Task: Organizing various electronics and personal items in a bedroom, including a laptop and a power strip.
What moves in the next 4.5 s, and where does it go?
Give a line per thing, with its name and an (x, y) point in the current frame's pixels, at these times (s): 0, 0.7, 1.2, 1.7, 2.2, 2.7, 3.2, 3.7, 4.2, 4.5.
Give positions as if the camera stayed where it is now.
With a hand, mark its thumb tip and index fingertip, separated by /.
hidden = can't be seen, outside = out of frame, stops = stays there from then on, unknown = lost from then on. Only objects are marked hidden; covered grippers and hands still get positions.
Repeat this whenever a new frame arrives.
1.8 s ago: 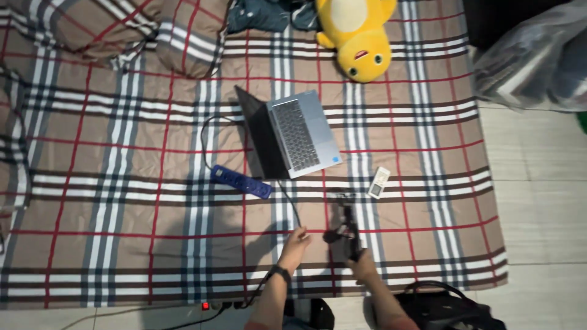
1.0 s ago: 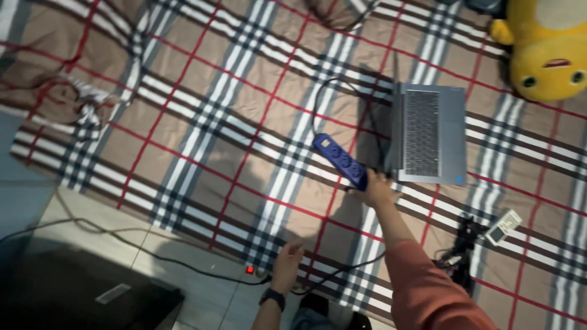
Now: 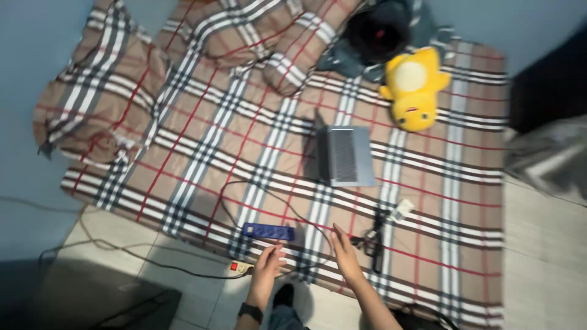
left hand: (276, 250)/(281, 246) outside/(554, 321) outside outside outside outside outside outside outside outside
right hand: (333, 234)/(334, 225) outside outside outside outside outside outside outside outside outside

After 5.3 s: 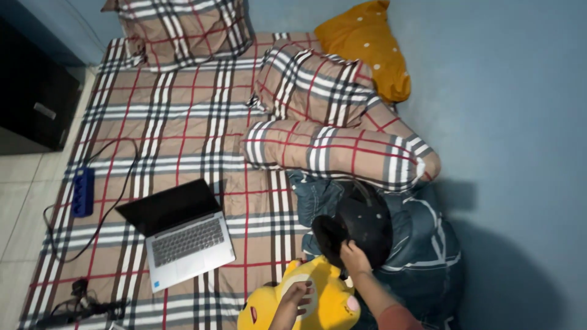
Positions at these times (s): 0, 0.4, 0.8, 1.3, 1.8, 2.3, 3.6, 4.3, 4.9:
black motorcycle helmet: (356, 228) (357, 233) (279, 249) (154, 293) outside outside hidden hidden hidden
left hand: (302, 285)/(310, 285) (256, 297)/(264, 295) (216, 306)/(235, 296) outside outside unknown
right hand: (347, 257)/(344, 247) (362, 247)/(362, 242) (306, 292)/(289, 246) outside/(183, 285) (164, 306)/(123, 327) outside unknown

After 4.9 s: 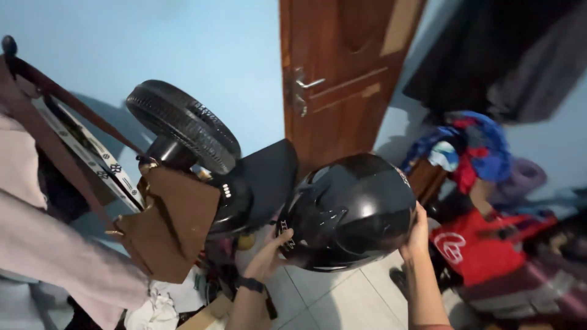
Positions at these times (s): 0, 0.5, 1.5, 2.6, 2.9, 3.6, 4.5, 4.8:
black motorcycle helmet: (347, 213) (295, 148) (265, 155) (269, 136) (272, 131) (274, 131) (276, 133) (279, 133)
left hand: (289, 230)/(287, 223) (263, 169)/(262, 170) (272, 164)/(268, 194) (271, 170)/(264, 189) (283, 170)/(271, 174) (297, 170)/(276, 183) (289, 183)/(274, 193) (290, 210)/(284, 222)
right hand: (417, 202)/(402, 198) (338, 129)/(326, 129) (261, 136)/(257, 148) (259, 131)/(252, 128) (266, 150)/(251, 144) (268, 151)/(252, 145) (266, 151)/(251, 145) (265, 170)/(253, 168)

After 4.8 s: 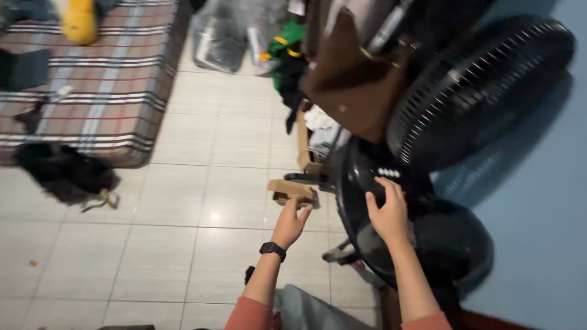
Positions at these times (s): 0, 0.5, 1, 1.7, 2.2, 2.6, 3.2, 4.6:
left hand: (312, 209)/(305, 199) (179, 183)/(176, 175) (94, 157)/(94, 152) (28, 66)/(32, 68) outside/(5, 16) outside/(24, 2) outside/(0, 28) (103, 111)/(105, 114)
right hand: (369, 193)/(377, 178) (239, 152)/(238, 145) (157, 114)/(156, 110) (77, 31)/(75, 32) outside outside outside (47, 100)/(31, 96)

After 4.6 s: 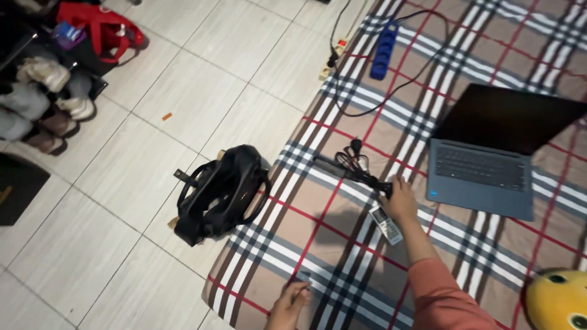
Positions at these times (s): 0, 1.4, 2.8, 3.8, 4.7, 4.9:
black laptop charger with bundled cable: (353, 170) outside outside (194, 242) (215, 193) (213, 202)
black handbag: (221, 194) (221, 194) (221, 194) (234, 192) (229, 187) (228, 187)
left hand: (305, 290)/(308, 284) outside (191, 208)/(199, 225) (211, 195)/(232, 196) (195, 184)/(211, 183) (196, 185)/(200, 186)
right hand: (380, 196)/(394, 175) outside outside/(175, 308) (189, 235)/(223, 227) (230, 203)/(247, 216) (230, 210)/(242, 218)

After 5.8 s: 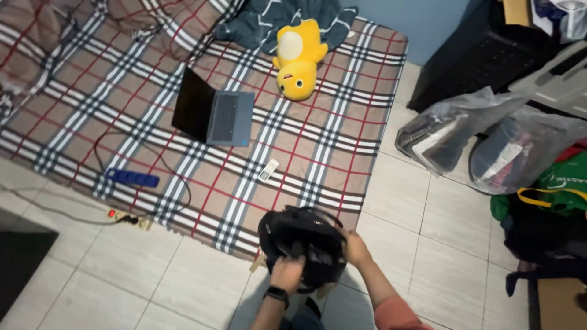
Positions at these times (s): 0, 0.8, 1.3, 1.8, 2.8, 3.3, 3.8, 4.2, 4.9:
black laptop charger with bundled cable: (277, 274) (303, 206) (296, 187) (296, 187) hidden hidden hidden hidden hidden
black handbag: (302, 248) (269, 237) (269, 230) (289, 248) (286, 249) (299, 241) (347, 258) (336, 259) (353, 257)
left hand: (301, 274)/(302, 260) (285, 225)/(289, 217) (243, 219)/(241, 222) (245, 236)/(240, 243) (295, 224)/(294, 233) (321, 219)/(317, 226) (333, 237)/(331, 222) (372, 232)/(369, 227) (313, 220)/(306, 196)
right hand: (343, 241)/(337, 224) (305, 234)/(302, 228) (312, 228)/(298, 211) (338, 230)/(330, 213) (293, 238)/(307, 232) (320, 228)/(323, 229) (338, 223)/(344, 223) (396, 215)/(397, 224) (344, 195)/(347, 203)

